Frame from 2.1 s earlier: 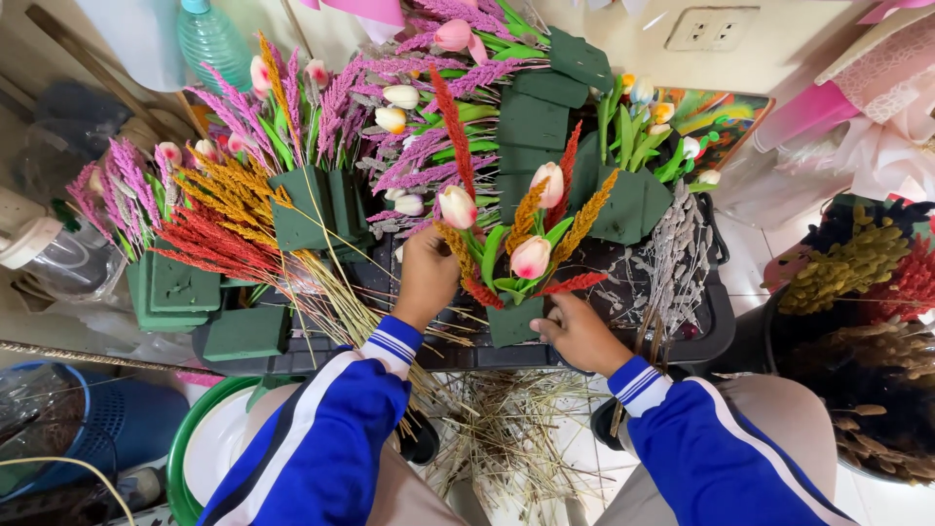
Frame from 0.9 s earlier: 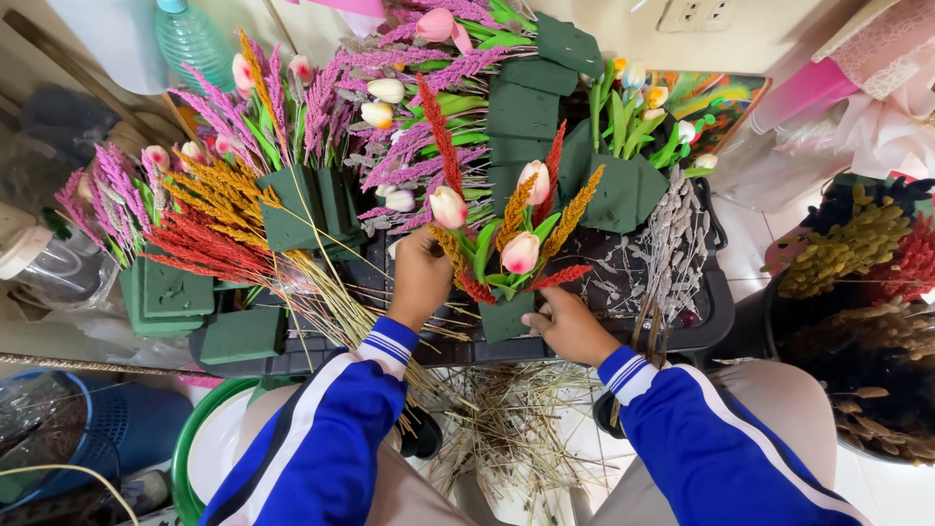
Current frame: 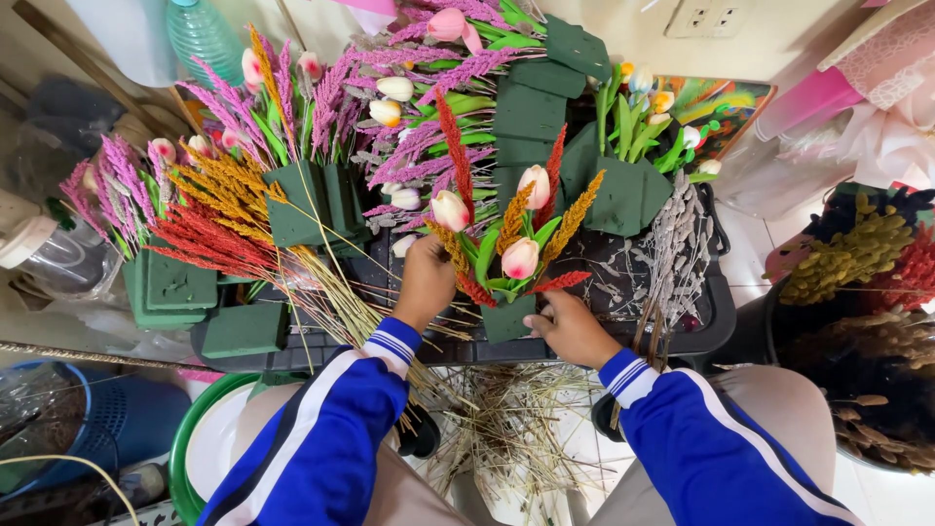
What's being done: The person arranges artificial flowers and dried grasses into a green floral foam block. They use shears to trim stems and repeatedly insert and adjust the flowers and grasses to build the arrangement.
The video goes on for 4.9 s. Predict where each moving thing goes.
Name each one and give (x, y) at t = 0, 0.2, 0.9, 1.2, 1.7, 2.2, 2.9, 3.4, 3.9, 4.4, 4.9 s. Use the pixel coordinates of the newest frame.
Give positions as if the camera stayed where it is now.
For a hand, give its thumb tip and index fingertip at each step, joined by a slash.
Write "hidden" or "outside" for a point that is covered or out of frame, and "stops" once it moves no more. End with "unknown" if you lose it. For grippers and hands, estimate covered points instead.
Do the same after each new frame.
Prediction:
green foam block with tulips and grasses: (507, 281) (506, 281) (535, 233) (510, 240) (529, 271) (532, 277) stops
long red dried grass stem: (456, 149) (458, 150) (575, 91) (575, 91) (553, 124) (627, 140) (642, 141) (644, 137) (612, 155) (622, 161) (622, 159)
left hand: (471, 251)/(481, 248) (466, 254)/(476, 251) (496, 289)/(486, 259) (559, 301)/(517, 257) (539, 295)/(533, 283) (535, 303)/(529, 296) (536, 303)/(535, 299) (536, 302)/(532, 298) (532, 303)/(528, 295) (535, 305)/(531, 297) (538, 305)/(538, 299)
right hand: (535, 317)/(535, 293) (535, 317)/(535, 292) (537, 291)/(546, 273) (520, 303)/(540, 281) (559, 274)/(564, 271) (560, 273)/(555, 274) (570, 266)/(565, 268) (565, 270)/(561, 273) (560, 277)/(559, 283) (558, 277)/(559, 287) (566, 272)/(567, 284)

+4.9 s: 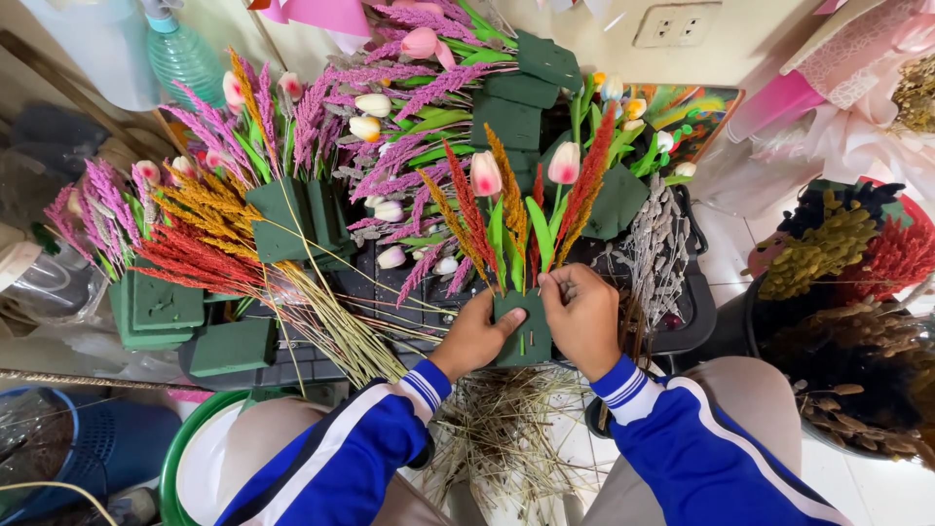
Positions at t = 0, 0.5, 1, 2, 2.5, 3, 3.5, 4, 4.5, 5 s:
green foam block with tulips and grasses: (519, 285) (520, 285) (521, 286) (518, 274) (521, 284) (519, 287) (512, 251) (535, 257) (532, 268) (529, 280)
long red dried grass stem: (592, 167) (597, 166) (603, 175) (572, 186) (598, 189) (585, 194) (554, 137) (554, 137) (554, 137) (429, 164)
left hand: (522, 311)/(522, 304) (523, 310)/(522, 302) (525, 312)/(522, 305) (518, 303)/(519, 289) (526, 314)/(524, 301) (522, 314)/(522, 304) (527, 317)/(508, 271) (533, 318)/(496, 301) (509, 314)/(513, 276) (493, 281)/(495, 278)
right hand: (547, 277)/(548, 288) (554, 274)/(554, 284) (556, 275)/(555, 284) (551, 281)/(553, 288) (553, 282)/(552, 290) (545, 287)/(547, 296) (516, 315)/(522, 273) (541, 299)/(531, 268) (539, 311)/(530, 276) (536, 312)/(524, 289)

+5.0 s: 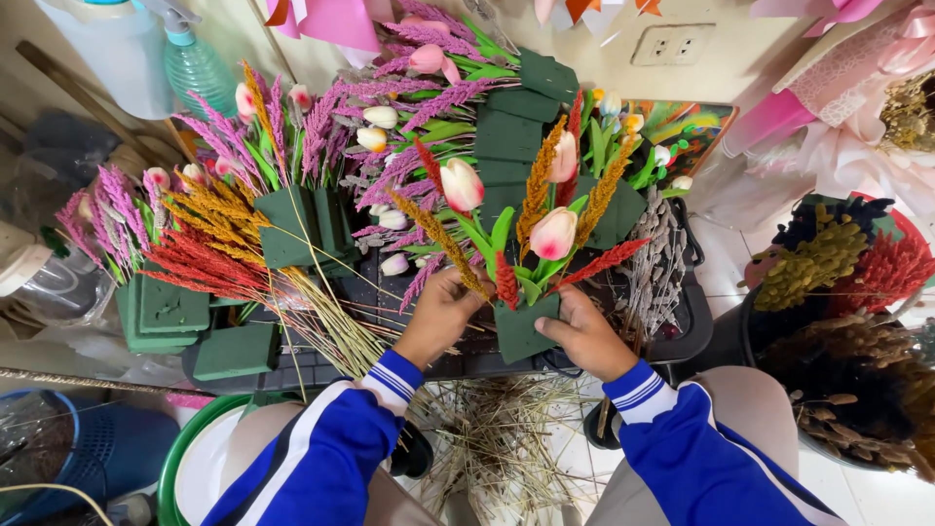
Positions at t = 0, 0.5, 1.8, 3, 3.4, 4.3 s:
green foam block with tulips and grasses: (527, 286) (526, 293) (512, 307) (515, 303) stops
long red dried grass stem: (432, 172) (439, 191) (401, 153) (384, 149) (398, 140) (390, 154)
left hand: (493, 287)/(494, 284) (496, 294)/(487, 293) (465, 250)/(465, 251) (458, 246)/(460, 247) (456, 250)/(458, 253) (454, 252)/(463, 249)
right hand: (534, 318)/(522, 296) (527, 328)/(513, 288) (520, 339)/(514, 324) (522, 337)/(512, 318) (526, 341)/(514, 314) (531, 346)/(518, 310)

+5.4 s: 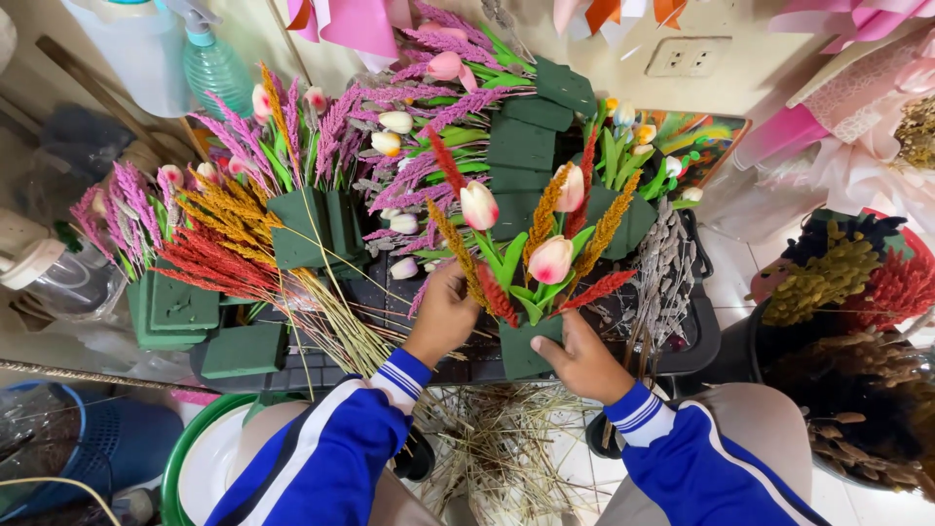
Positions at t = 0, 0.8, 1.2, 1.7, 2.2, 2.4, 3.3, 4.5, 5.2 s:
green foam block with tulips and grasses: (532, 307) (531, 305) (531, 307) (529, 305) (535, 300) (536, 294) (540, 286) (548, 297) (524, 276)
long red dried grass stem: (449, 168) (475, 171) (501, 169) (486, 168) (495, 152) (500, 138) (476, 121) stops
left hand: (506, 275)/(507, 275) (507, 285)/(522, 271) (511, 286)/(522, 270) (498, 294)/(510, 295) (514, 291)/(523, 274) (515, 289)/(517, 290) (534, 329)/(538, 293) (541, 336)/(544, 299) (525, 310)/(518, 284)
right hand: (543, 337)/(531, 302) (533, 335)/(534, 310) (534, 335)/(544, 333) (532, 332)/(559, 345) (537, 330)/(548, 326) (548, 330)/(540, 287) (548, 321)/(541, 271) (577, 295)/(574, 281) (564, 298)/(550, 292)

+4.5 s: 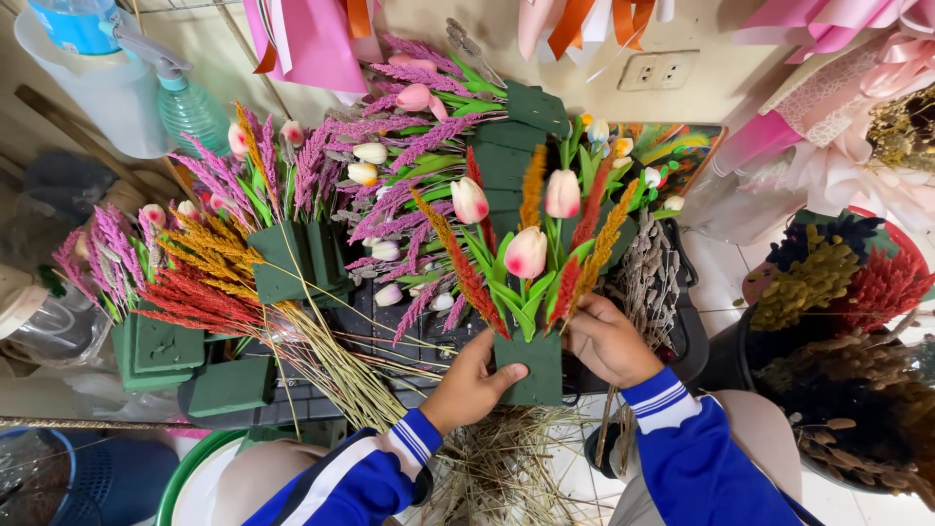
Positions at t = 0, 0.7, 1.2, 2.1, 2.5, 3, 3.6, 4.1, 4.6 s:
green foam block with tulips and grasses: (527, 321) (504, 301) (501, 293) (497, 289) (498, 273) stops
grey dried grass sprig: hidden hidden hidden hidden hidden hidden (661, 300) (638, 313) (601, 306)
bunch of grey dried grass: (649, 278) (649, 278) (649, 278) (649, 278) (649, 278) (649, 278) (656, 294) stops
left hand: (521, 362)/(523, 324) (505, 336)/(498, 310) (502, 328)/(493, 299) (498, 326)/(483, 306) (491, 336)/(469, 307) (492, 341)/(479, 317) (508, 357)/(503, 338) (565, 391)/(566, 371) (545, 385)/(544, 382)
right hand: (556, 318)/(552, 304) (545, 320)/(532, 314) (518, 338)/(515, 317) (514, 334)/(511, 313) (522, 319)/(518, 301) (626, 315)/(641, 320) (654, 328)/(656, 326) (620, 351)/(609, 343) (607, 351)/(603, 362)

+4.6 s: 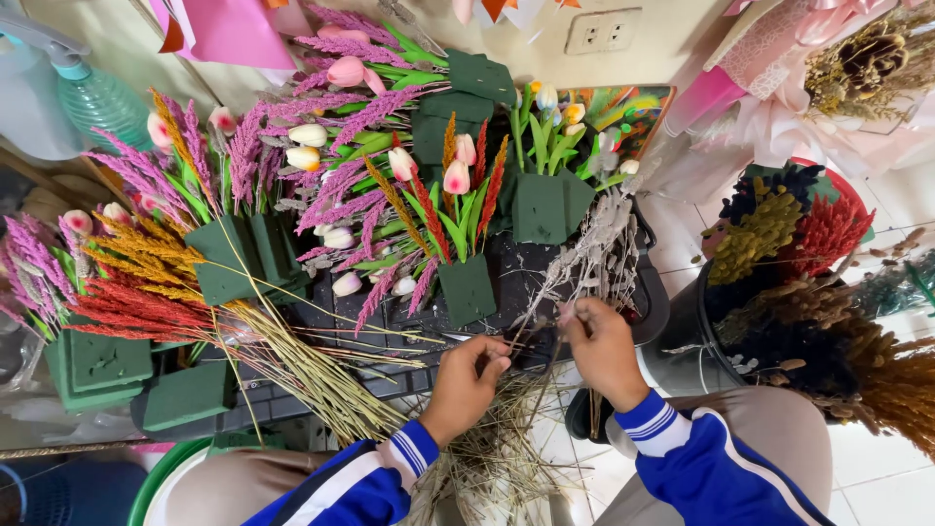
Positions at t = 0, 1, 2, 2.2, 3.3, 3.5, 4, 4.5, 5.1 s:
grey dried grass sprig: (558, 275) (497, 225) (506, 226) (542, 212) (476, 226) (475, 222) (446, 235) (405, 220) (420, 210)
left hand: (509, 359)/(508, 356) (485, 338)/(487, 331) (492, 340)/(491, 330) (522, 325)/(518, 314) (484, 337)/(486, 332) (479, 328)/(479, 324) (473, 319)/(474, 316) (452, 303)/(456, 303) (450, 312)/(447, 309)
right hand: (568, 319)/(564, 330) (601, 282)/(607, 269) (609, 306)/(606, 301) (650, 282)/(645, 281) (515, 337)/(510, 332) (522, 333)/(519, 332) (510, 343)/(505, 348) (493, 354)/(488, 358) (541, 323)/(561, 299)

